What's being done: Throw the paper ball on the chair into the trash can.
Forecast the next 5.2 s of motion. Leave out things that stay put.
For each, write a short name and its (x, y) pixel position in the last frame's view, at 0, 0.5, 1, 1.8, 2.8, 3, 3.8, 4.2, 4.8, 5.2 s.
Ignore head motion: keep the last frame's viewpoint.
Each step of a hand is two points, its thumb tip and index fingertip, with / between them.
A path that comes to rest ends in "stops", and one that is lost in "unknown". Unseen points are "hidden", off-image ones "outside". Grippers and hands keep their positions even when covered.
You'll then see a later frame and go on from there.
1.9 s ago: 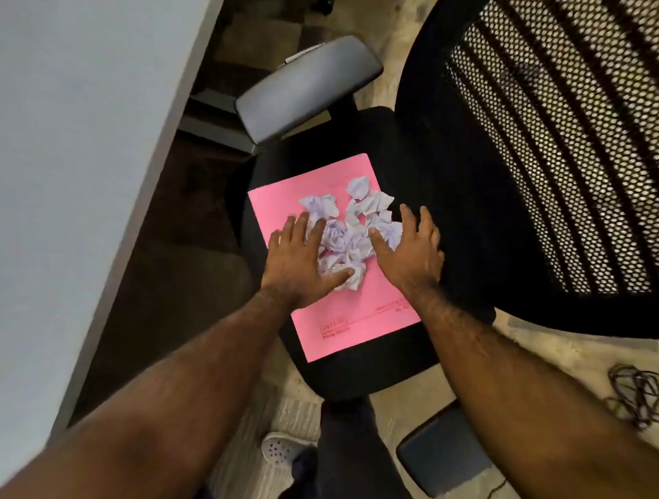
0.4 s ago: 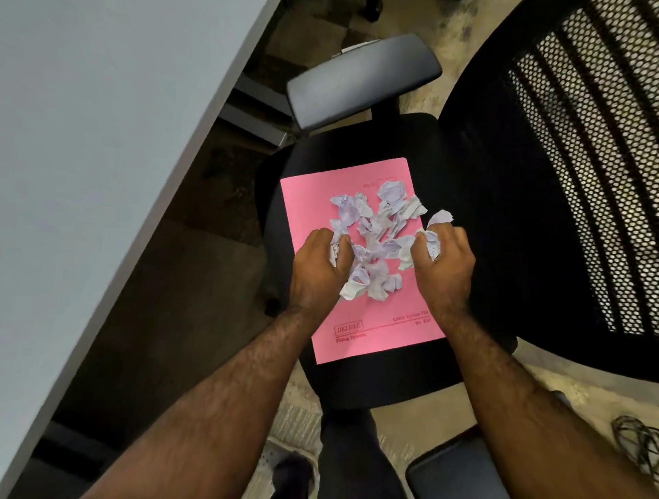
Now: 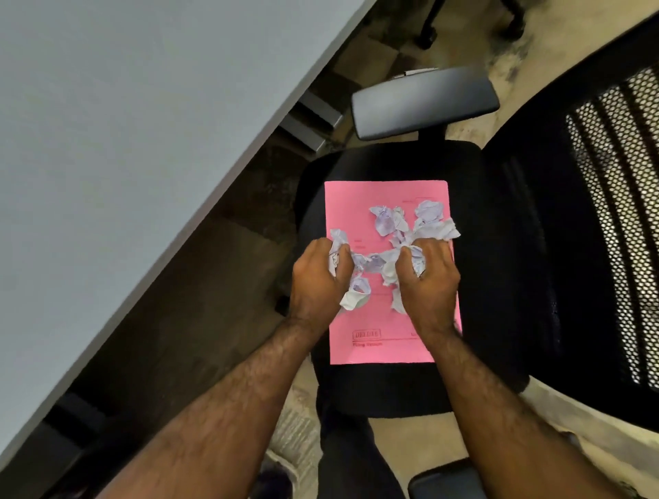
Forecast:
bunch of crumpled white paper: (351, 270) (165, 405) outside outside outside outside hidden hidden hidden hidden
bunch of crumpled white paper: (408, 261) (216, 351) outside outside hidden hidden hidden hidden hidden hidden
small crumpled paper scrap: hidden (292, 262) (130, 409) (159, 417) stops
crumpled white paper ball: (388, 220) (388, 220) (388, 220) (388, 220) (388, 220) (388, 220) (388, 220) (395, 217) (377, 262) (384, 291)
bunch of crumpled white paper: (398, 299) (398, 299) (398, 299) (398, 299) (398, 299) (398, 299) (398, 299) (398, 299) (417, 262) (414, 267)
left hand: (342, 247)/(337, 261) (151, 385)/(156, 402) outside outside outside outside (381, 297)/(366, 251) (406, 243)/(408, 222) (387, 276)/(379, 263) (388, 286)/(378, 280)
right hand: (407, 251)/(409, 246) (210, 348)/(216, 340) outside outside outside outside/(125, 489) (416, 265)/(444, 235) (374, 273)/(399, 238) (396, 273)/(404, 270) (409, 265)/(415, 269)

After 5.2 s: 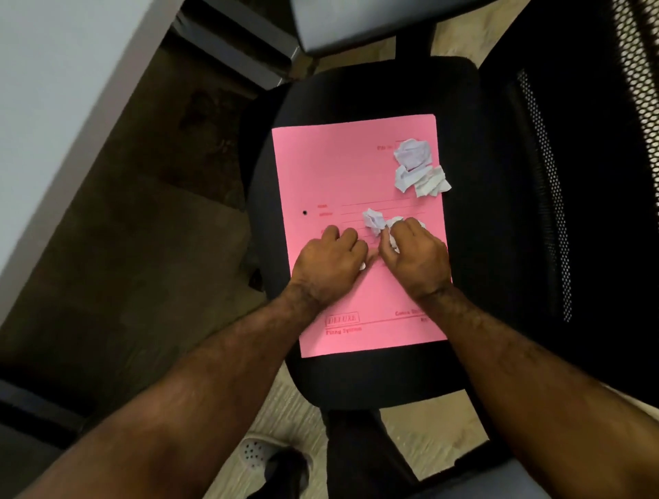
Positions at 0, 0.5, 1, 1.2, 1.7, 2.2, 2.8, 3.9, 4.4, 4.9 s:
crumpled white paper ball: (361, 265) (263, 315) outside outside outside hidden hidden hidden hidden hidden
bunch of crumpled white paper: (395, 235) (320, 287) outside outside outside hidden hidden hidden hidden hidden
crumpled white paper ball: (419, 169) (419, 169) (419, 169) (419, 169) (419, 169) (419, 169) (419, 169) (419, 169) (405, 164) (359, 234)
left hand: (365, 260)/(352, 253) (260, 297)/(255, 323) outside outside outside outside outside (395, 263)/(386, 218) (384, 230)/(383, 214) (308, 263)/(308, 255)
right hand: (389, 231)/(396, 236) (312, 273)/(317, 281) outside outside outside outside outside (426, 214)/(462, 175) (384, 184)/(396, 159) (335, 220)/(353, 231)

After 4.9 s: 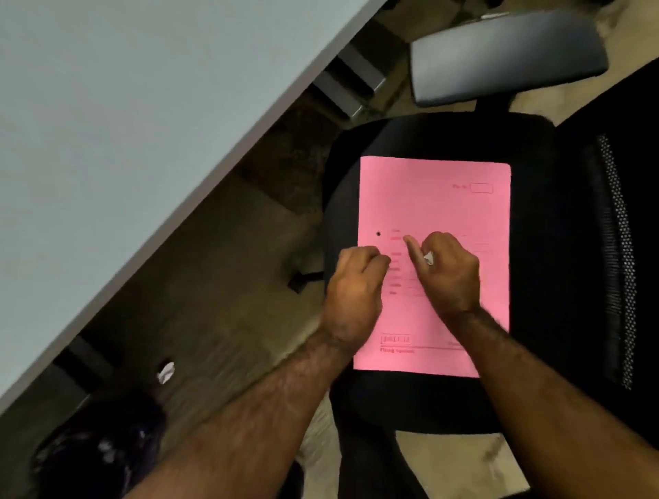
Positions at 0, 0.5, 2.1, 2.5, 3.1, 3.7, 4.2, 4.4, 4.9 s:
small crumpled paper scrap: (166, 371) (166, 371) (166, 371) (133, 403) (61, 473) hidden hidden hidden hidden
crumpled white paper ball: (428, 258) (190, 453) hidden hidden hidden hidden hidden hidden hidden
left hand: (384, 272)/(383, 265) (139, 474)/(146, 467) (109, 498)/outside outside (112, 493)/outside outside outside outside outside
right hand: (413, 240)/(425, 254) (177, 436)/(182, 449) unknown

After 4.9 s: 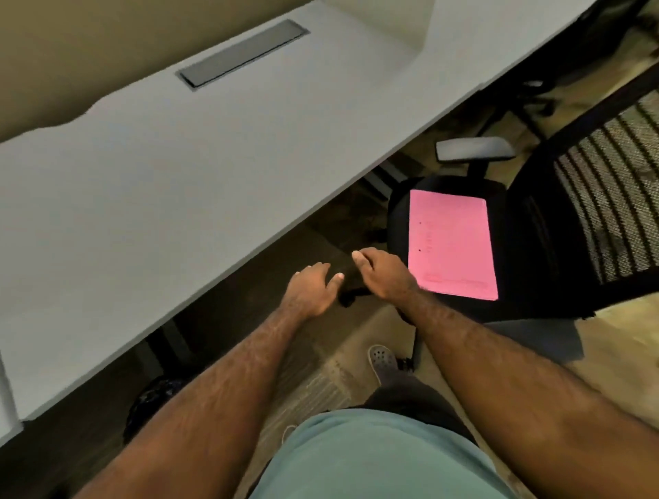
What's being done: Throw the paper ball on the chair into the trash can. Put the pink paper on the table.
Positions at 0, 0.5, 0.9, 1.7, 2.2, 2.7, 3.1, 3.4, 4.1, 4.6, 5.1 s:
pink paper folder: (451, 243) (451, 243) (446, 246) (451, 225) (312, 152) (189, 139) (161, 120) (159, 120) (149, 107) stops
left hand: (340, 275)/(326, 265) (442, 232)/(431, 227) (428, 254)/(422, 245) (404, 221)/(407, 210) (260, 167)/(253, 158) (150, 169)/(137, 159) (135, 135)/(120, 134) (137, 133)/(119, 134) (148, 141)/(123, 136) (144, 162)/(115, 159) (156, 211)/(121, 203)
right hand: (355, 253)/(359, 255) (458, 232)/(468, 232) (473, 264)/(489, 265) (487, 260)/(499, 248) (358, 185)/(359, 154) (238, 139)/(244, 111) (199, 109)/(198, 88) (187, 111)/(191, 95) (176, 113)/(180, 98) (188, 141)/(198, 125) (223, 187)/(231, 158)

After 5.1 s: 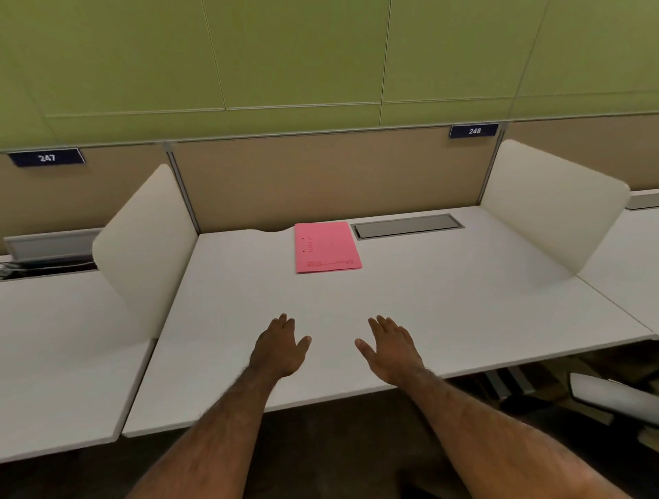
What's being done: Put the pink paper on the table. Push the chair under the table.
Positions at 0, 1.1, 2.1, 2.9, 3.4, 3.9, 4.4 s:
black mesh-back office chair: (587, 437) (587, 437) (587, 437) (587, 437) outside hidden hidden
left hand: (307, 334)/(287, 316) (536, 498)/(467, 447) outside outside unknown
right hand: (359, 339)/(373, 317) outside/(610, 440) outside outside outside unknown

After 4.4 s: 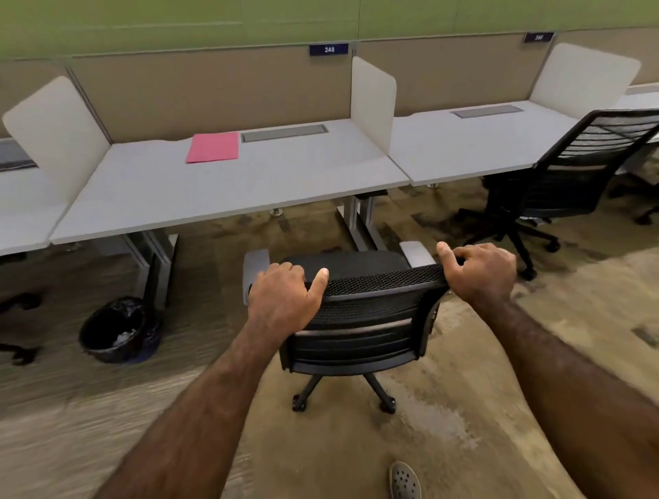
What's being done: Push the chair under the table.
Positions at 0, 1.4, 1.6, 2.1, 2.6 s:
black mesh-back office chair: (358, 319) (268, 309) (259, 294) (244, 266) (240, 249)
left hand: (325, 268)/(300, 290) (154, 241)/(147, 250) (154, 219)/(145, 223) (150, 181)/(142, 184) (146, 159)/(141, 165)
right hand: (442, 244)/(451, 259) (285, 219)/(307, 235) (272, 200)/(294, 218) (247, 167)/(266, 181) (238, 148)/(255, 163)

